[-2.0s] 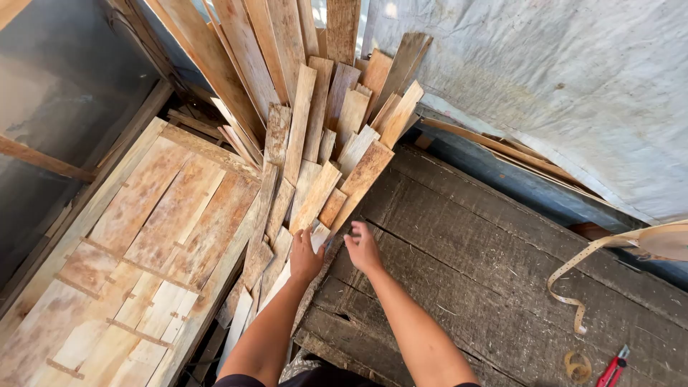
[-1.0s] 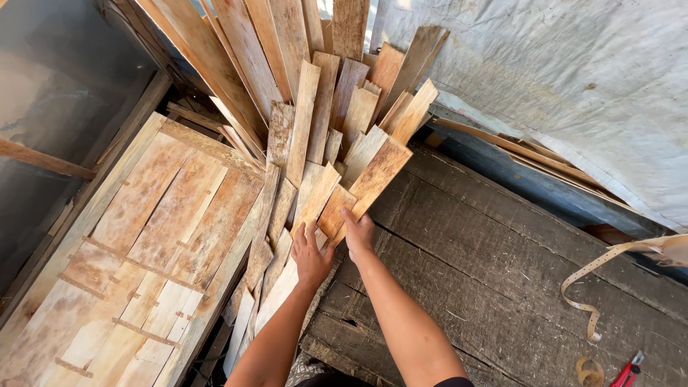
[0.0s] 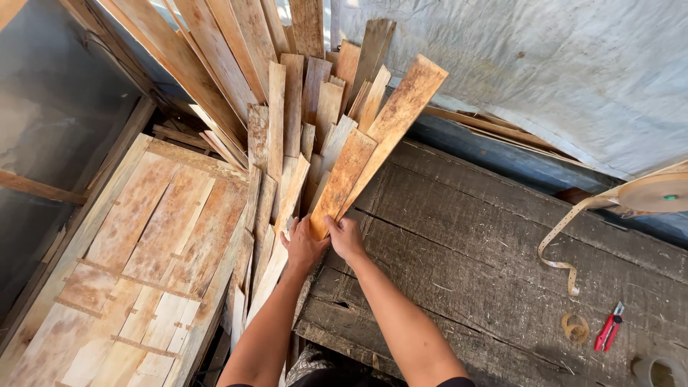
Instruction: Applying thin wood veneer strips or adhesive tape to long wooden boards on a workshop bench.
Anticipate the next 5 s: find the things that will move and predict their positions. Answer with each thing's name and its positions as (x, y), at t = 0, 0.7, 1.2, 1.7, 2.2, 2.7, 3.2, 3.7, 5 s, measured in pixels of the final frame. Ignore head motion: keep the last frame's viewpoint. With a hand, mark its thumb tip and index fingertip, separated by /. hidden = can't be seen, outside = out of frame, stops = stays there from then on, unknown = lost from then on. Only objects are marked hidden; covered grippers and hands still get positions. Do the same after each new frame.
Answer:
long orange veneer strip with dark mottling: (342, 185) (355, 166) (440, 131) (510, 214) (513, 294) (451, 299) (478, 290) (488, 339) (474, 343)
long tan-orange veneer strip: (391, 131) (420, 106) (501, 117) (552, 226) (582, 325) (533, 331) (524, 292) (540, 298) (540, 298)
short pale veneer strip: (269, 277) (269, 277) (269, 277) (269, 277) (269, 277) (269, 277) (269, 277) (269, 277) (408, 307)
left hand: (333, 239)/(307, 215) (332, 249)/(308, 225) (342, 253)/(314, 218) (390, 255)/(383, 217) (446, 309)/(449, 261) (433, 322)/(443, 291) (459, 308)/(469, 283) (464, 346)/(475, 320) (376, 298)/(381, 300)
right hand: (324, 219)/(329, 233) (326, 208)/(341, 223) (394, 171)/(380, 188) (538, 212)/(528, 201) (602, 318)/(583, 308) (574, 339)/(561, 329) (573, 331)/(579, 330) (532, 355)/(540, 350) (488, 328)/(479, 327)

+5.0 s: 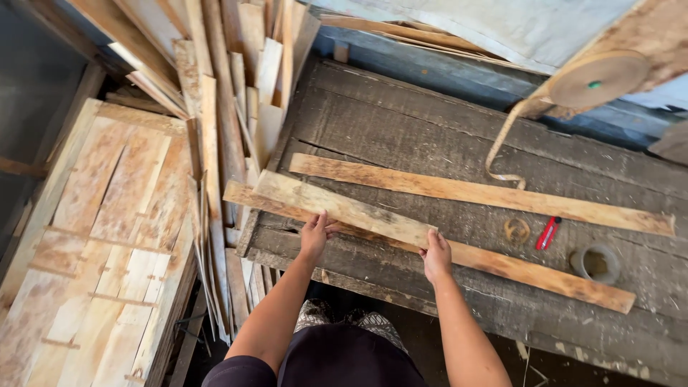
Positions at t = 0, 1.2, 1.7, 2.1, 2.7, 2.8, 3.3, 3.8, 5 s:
long orange veneer strip with dark mottling: (421, 245) (414, 249) (424, 271) (437, 292) (445, 293) (445, 292) (439, 290) (441, 290) (434, 292)
short pale veneer strip: (346, 210) (369, 190) stops
left hand: (323, 211)/(330, 214) (351, 250)/(352, 219) (364, 267)/(365, 240) (377, 282)/(376, 262) (379, 278)/(377, 262) (379, 279)/(377, 263) (380, 274)/(375, 261) (378, 272)/(373, 259) (366, 271)/(359, 258)
right hand: (433, 229)/(426, 231) (411, 262)/(419, 237) (424, 285)/(433, 262) (432, 298)/(441, 281) (433, 292)/(444, 281) (434, 291)/(445, 281) (430, 291)/(442, 282) (429, 290)/(441, 280) (416, 291)/(429, 281)

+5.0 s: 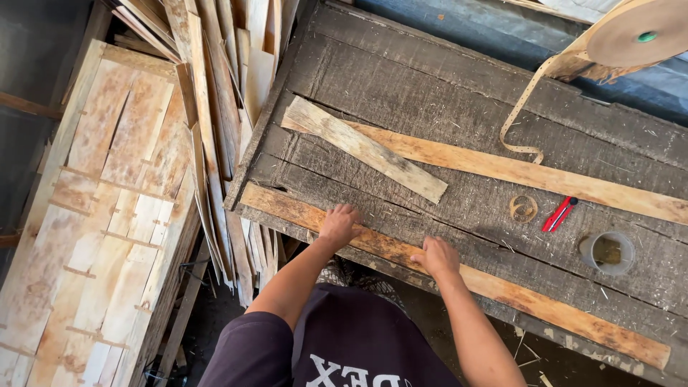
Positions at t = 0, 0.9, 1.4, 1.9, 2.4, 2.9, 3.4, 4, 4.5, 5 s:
short pale veneer strip: (365, 148) (365, 148) (365, 148) (365, 148) (373, 147) (358, 136) (363, 162) stops
left hand: (361, 234)/(356, 221) (343, 225)/(310, 185) (343, 229)/(310, 191) (345, 206)/(329, 184) (370, 178)/(370, 153) (376, 186)/(393, 153) (398, 184)/(392, 165) (447, 179)/(457, 156) (447, 174)/(459, 151) (447, 171)/(458, 151)
right hand: (411, 261)/(427, 252) (404, 256)/(418, 244) (386, 250)/(400, 242) (391, 242)/(404, 237) (406, 200)/(425, 174) (404, 194)/(418, 175) (436, 174)/(444, 165) (516, 177)/(528, 168) (522, 168)/(531, 156) (518, 165)/(519, 158)

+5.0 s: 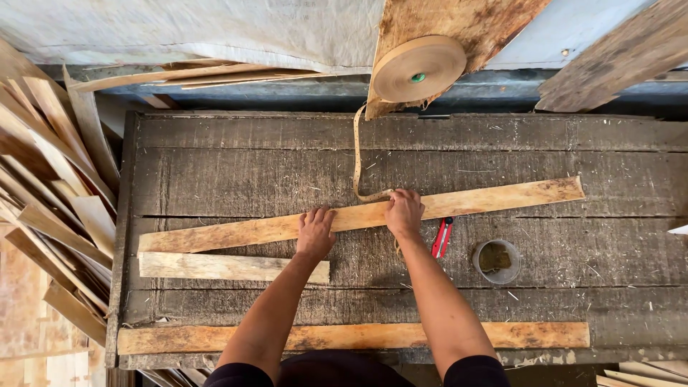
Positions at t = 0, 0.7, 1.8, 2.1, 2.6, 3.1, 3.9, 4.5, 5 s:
long tan-orange veneer strip: (363, 216) (367, 207) (360, 177) (360, 177) (359, 172) (358, 152) (362, 139) (357, 137) (354, 136)
loose length of brown paper tape: (357, 189) (367, 177) (351, 196) stops
left hand: (330, 234)/(332, 211) (339, 219)/(339, 207) (324, 192)/(323, 170) (320, 188)/(322, 166) (322, 180)/(323, 164) (319, 162)/(319, 146) (314, 153)/(315, 131) (316, 155)/(314, 130) (309, 162)/(314, 137)
right hand: (391, 201)/(391, 193) (391, 185)/(388, 182) (375, 188)/(376, 167) (373, 188)/(372, 164) (373, 185)/(375, 160) (371, 164)/(371, 141) (371, 150)/(373, 135) (375, 152)/(375, 137) (378, 155)/(380, 132)

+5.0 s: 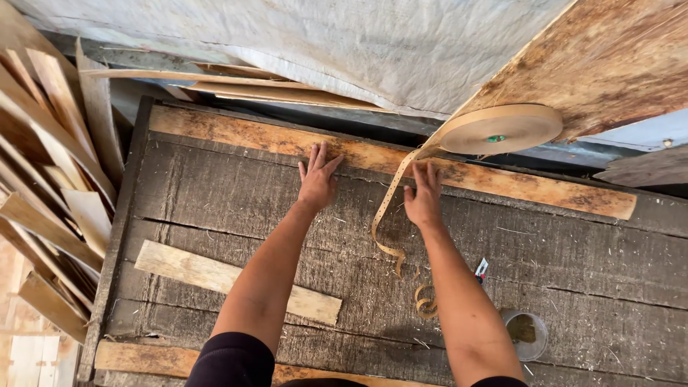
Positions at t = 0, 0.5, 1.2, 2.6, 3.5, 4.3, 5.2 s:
short pale veneer strip: (237, 281) (237, 281) (219, 290) (126, 266) (116, 253) (123, 252) (118, 249)
left hand: (330, 181)/(341, 154) (305, 248)/(306, 236) (261, 299)/(244, 283) (125, 314)/(119, 303) (131, 319)/(117, 301) (119, 310)/(107, 303) (128, 326)/(129, 279)
right hand: (406, 187)/(414, 162) (385, 244)/(385, 244) (312, 297)/(316, 284) (166, 318)/(179, 290) (153, 302)/(161, 279) (160, 294)/(166, 273) (155, 284)/(151, 263)

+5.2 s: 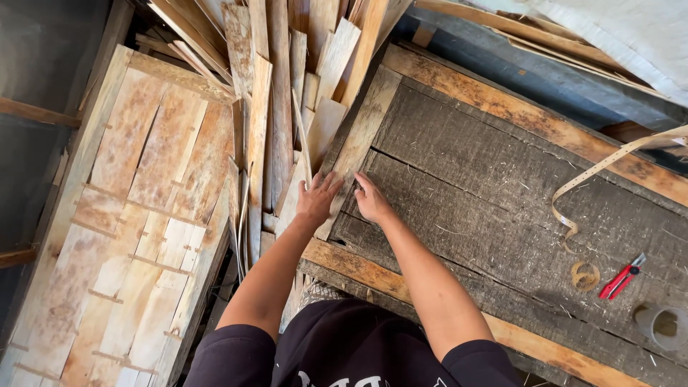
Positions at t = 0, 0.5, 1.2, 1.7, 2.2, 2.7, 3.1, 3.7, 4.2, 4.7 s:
long orange veneer strip with dark mottling: (495, 331) (495, 331) (495, 331) (495, 331) (501, 335) (507, 340) (513, 341) (494, 334) (478, 337) (478, 337)
left hand: (330, 218)/(342, 179) (334, 199)/(348, 176) (379, 229)/(378, 188) (427, 252)/(422, 231) (445, 295)/(430, 283) (442, 298)/(426, 285) (441, 296)/(428, 282) (438, 300)/(433, 286) (371, 261)/(369, 256) (307, 238)/(306, 231)
right hand: (357, 190)/(355, 171) (385, 221)/(388, 200) (428, 242)/(444, 220) (483, 284)/(496, 278) (510, 327)/(522, 331) (499, 322)/(511, 316) (501, 321)/(512, 316) (507, 323)/(513, 310) (412, 250)/(415, 249) (342, 221)/(344, 206)

